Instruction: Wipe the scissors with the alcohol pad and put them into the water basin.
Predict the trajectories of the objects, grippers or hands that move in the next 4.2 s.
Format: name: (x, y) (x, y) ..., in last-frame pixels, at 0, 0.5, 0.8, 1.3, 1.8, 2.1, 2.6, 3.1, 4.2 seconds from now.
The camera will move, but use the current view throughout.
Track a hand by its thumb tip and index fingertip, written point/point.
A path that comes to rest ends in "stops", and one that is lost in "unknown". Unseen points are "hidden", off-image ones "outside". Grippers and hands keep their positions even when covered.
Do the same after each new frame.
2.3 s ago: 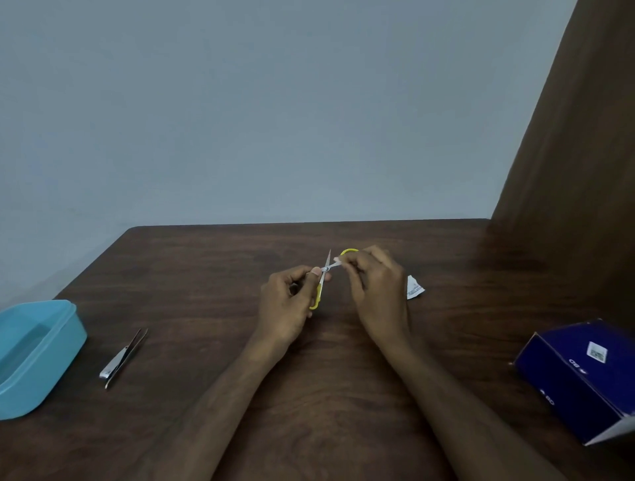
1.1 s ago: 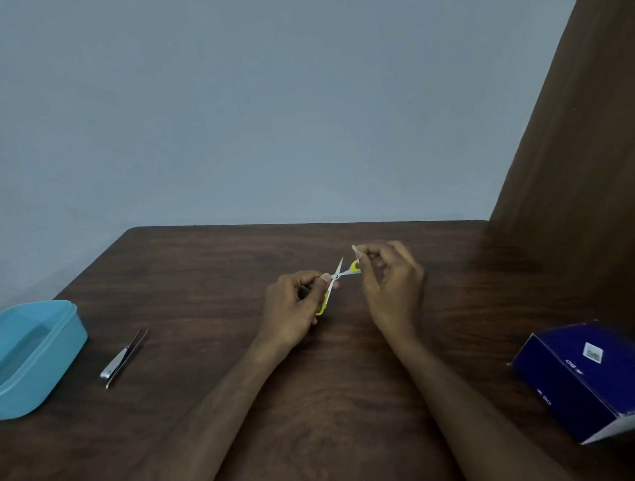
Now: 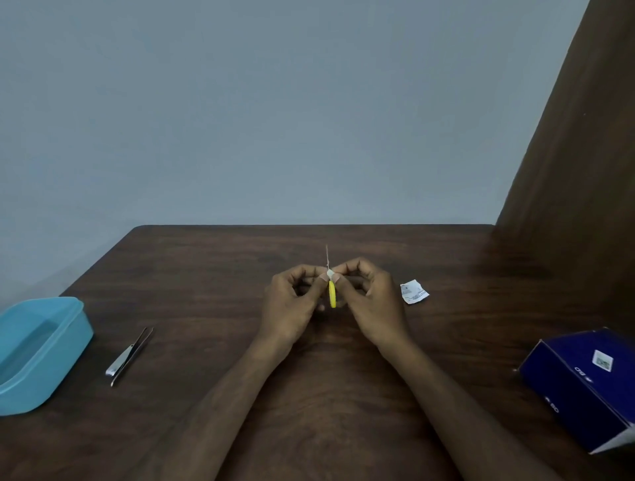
small yellow-handled scissors: (329, 273) (321, 275) (316, 276) (319, 276) (321, 274) (324, 276) (322, 270) (322, 272) (312, 260)
small white alcohol pad: (330, 274) (325, 294) (326, 301) (326, 276) (350, 260) (333, 276) (343, 268) (311, 287) (330, 271)
left hand: (325, 276)/(330, 275) (300, 255)/(318, 279) (317, 275)/(313, 271) (322, 279)/(319, 273) (316, 279)/(311, 274) (318, 279)/(313, 276) (320, 275)/(312, 273) (313, 274)/(314, 273) (293, 257)/(317, 267)
right hand: (332, 273)/(335, 277) (333, 288)/(331, 289) (337, 295)/(333, 297) (333, 281)/(330, 280) (355, 258)/(357, 264) (338, 277)/(340, 281) (346, 266)/(349, 275) (321, 288)/(316, 287) (333, 276)/(335, 276)

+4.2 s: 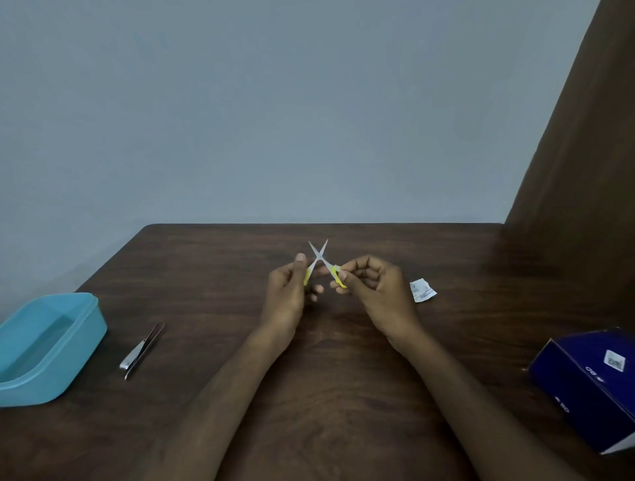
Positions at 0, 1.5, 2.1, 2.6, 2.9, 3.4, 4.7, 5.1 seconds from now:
small yellow-handled scissors: (319, 258) (353, 278) (345, 277) (329, 263) (326, 262) (331, 275) (343, 278) (347, 282)
small white alcohol pad: (337, 269) (371, 255) (356, 258) (346, 269) (339, 269) (350, 266) (347, 268) (352, 263)
left hand: (301, 255)/(324, 266) (346, 285)/(349, 286) (347, 289)/(346, 280) (338, 277)/(335, 272) (333, 267)/(330, 269) (321, 266)/(322, 275) (335, 285)/(338, 279) (338, 289)/(342, 282)
right hand: (340, 274)/(343, 274) (381, 256)/(375, 251) (368, 259)/(366, 259) (352, 269)/(351, 274) (342, 273)/(342, 275) (357, 264)/(354, 266) (355, 269)/(354, 272) (359, 268)/(358, 271)

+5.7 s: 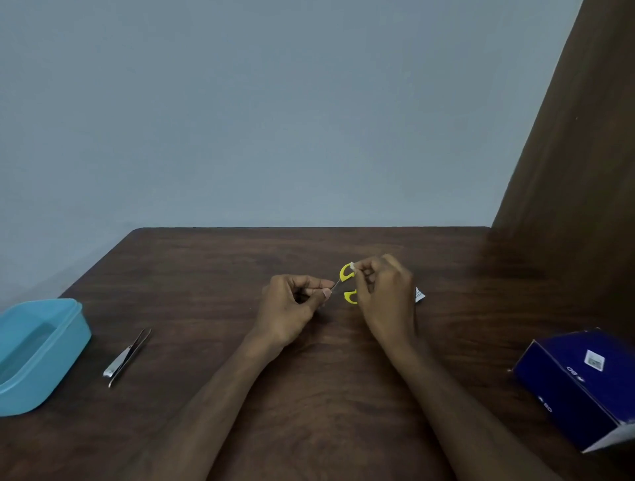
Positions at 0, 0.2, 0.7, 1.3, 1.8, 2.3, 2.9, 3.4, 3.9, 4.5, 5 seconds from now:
small yellow-handled scissors: (335, 287) (332, 284) (319, 274) (323, 274) (322, 274) (318, 272) (329, 279) (333, 273) (320, 269) (324, 264) (327, 266)
small white alcohol pad: (352, 266) (340, 274) (342, 269) (351, 265) (343, 276) (351, 264) (348, 259) (362, 253) (342, 259) (359, 249) (369, 250)
left hand: (327, 292)/(331, 285) (324, 289)/(327, 284) (311, 279)/(315, 273) (314, 280)/(318, 273) (313, 278)/(316, 273) (312, 275)/(316, 271) (322, 282)/(326, 277) (320, 281)/(323, 273) (313, 273)/(308, 256) (319, 274)/(324, 281) (325, 264)/(318, 295)
right hand: (359, 267)/(356, 272) (347, 274)/(344, 277) (348, 275)/(346, 274) (358, 268)/(357, 272) (348, 277)/(349, 280) (353, 265)/(357, 273) (354, 261)/(358, 269) (362, 258)/(360, 259) (341, 266)/(344, 267) (359, 256)/(363, 256) (371, 250)/(376, 255)

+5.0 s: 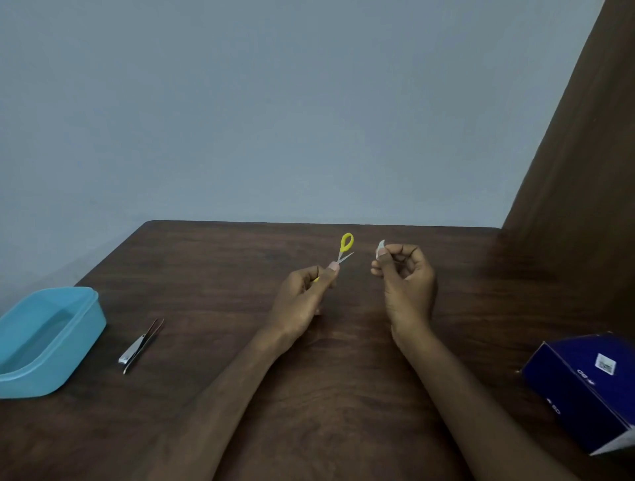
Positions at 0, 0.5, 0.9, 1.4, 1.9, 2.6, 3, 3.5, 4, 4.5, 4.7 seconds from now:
small yellow-handled scissors: (337, 263) (335, 270) (339, 268) (338, 272) (339, 272) (339, 277) (316, 274) (318, 263) (286, 261) (196, 282) (99, 279)
small white alcohol pad: (380, 248) (336, 265) (352, 257) (333, 277) (335, 274) (365, 255) (339, 267) (336, 270) (337, 279) (249, 294) (188, 297)
left hand: (336, 260)/(328, 291) (341, 277)/(323, 294) (343, 282)/(323, 296) (320, 279)/(340, 288) (320, 277)/(346, 281) (320, 260)/(345, 289) (281, 244)/(319, 265) (325, 266)/(316, 262) (290, 257)/(301, 255) (218, 286)/(211, 278) (109, 291)/(99, 285)
right hand: (382, 248)/(387, 253) (348, 269)/(343, 263) (365, 262)/(359, 260) (346, 278)/(337, 276) (349, 275)/(339, 271) (372, 255)/(366, 256) (339, 271)/(333, 269) (338, 272)/(333, 274) (340, 279)/(338, 279) (257, 295)/(252, 296) (195, 296)/(189, 299)

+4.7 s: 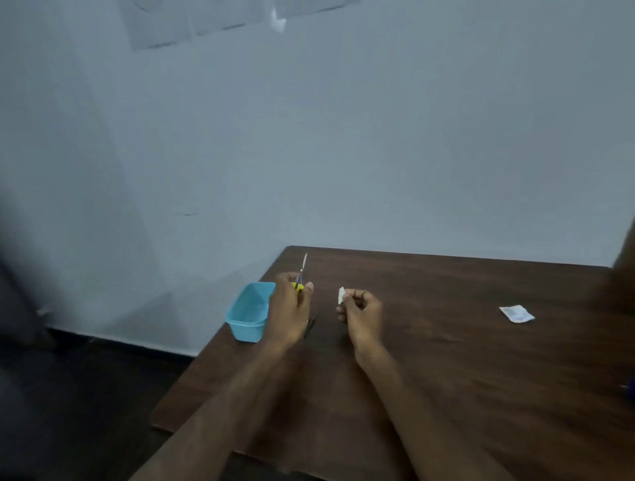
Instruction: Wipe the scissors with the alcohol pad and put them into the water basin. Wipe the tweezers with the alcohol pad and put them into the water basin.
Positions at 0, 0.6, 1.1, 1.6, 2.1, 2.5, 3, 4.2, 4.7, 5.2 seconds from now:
small yellow-handled scissors: (301, 276) (252, 277) (285, 281) (300, 277) hidden hidden hidden hidden hidden hidden
small white alcohol pad: (341, 295) (336, 304) (335, 304) (335, 303) (336, 305) (335, 303) (336, 304) (381, 302) (426, 294) (438, 289)
metal tweezers: (310, 327) (310, 327) (310, 327) (310, 327) (310, 327) (310, 327) (310, 327) hidden (406, 312) (422, 291)
light blue plastic basin: (252, 310) (240, 305) (276, 330) (281, 317) (283, 312) (283, 312) (282, 307) (276, 308) stops
left hand: (307, 283)/(298, 280) (251, 298)/(241, 284) (279, 283)/(276, 301) (299, 282)/(295, 290) (274, 298)/(266, 301) (287, 297)/(266, 292) (295, 315)/(265, 299) (340, 315)/(333, 315) (407, 299)/(406, 304) (422, 306)/(424, 286)
right hand: (345, 295)/(343, 296) (340, 303)/(339, 304) (339, 303)/(338, 303) (340, 305)/(337, 302) (340, 305)/(338, 303) (340, 305)/(338, 302) (340, 304)/(338, 304) (384, 303)/(384, 302) (427, 292)/(428, 295) (440, 291)/(441, 290)

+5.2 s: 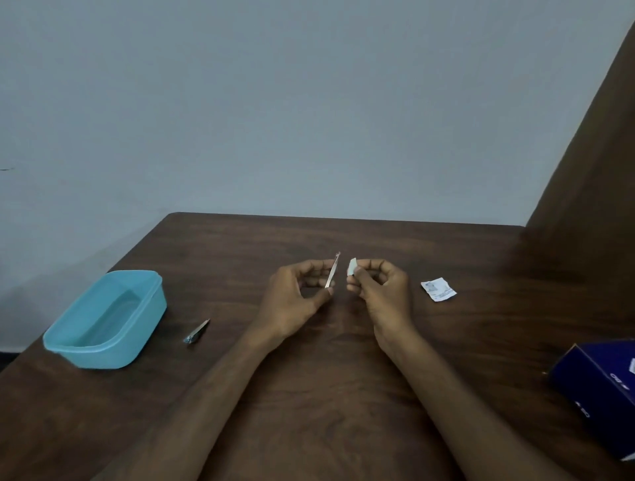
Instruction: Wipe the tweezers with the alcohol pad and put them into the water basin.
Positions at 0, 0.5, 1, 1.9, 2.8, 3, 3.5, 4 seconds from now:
small white alcohol pad: (352, 266) (346, 265) (336, 269) (341, 265) (333, 267) (347, 273) (351, 257) (352, 261)
left hand: (332, 292)/(335, 265) (333, 284)/(330, 281) (324, 278)/(323, 269) (327, 277)/(331, 265) (331, 281)/(329, 287) (330, 281)/(328, 287) (332, 284)/(329, 289) (333, 288)/(330, 292)
right hand: (355, 269)/(356, 267) (353, 269)/(347, 264) (344, 269)/(346, 257) (350, 267)/(348, 261) (344, 269)/(340, 267) (358, 273)/(350, 269) (362, 261)/(357, 260) (362, 263)/(357, 261)

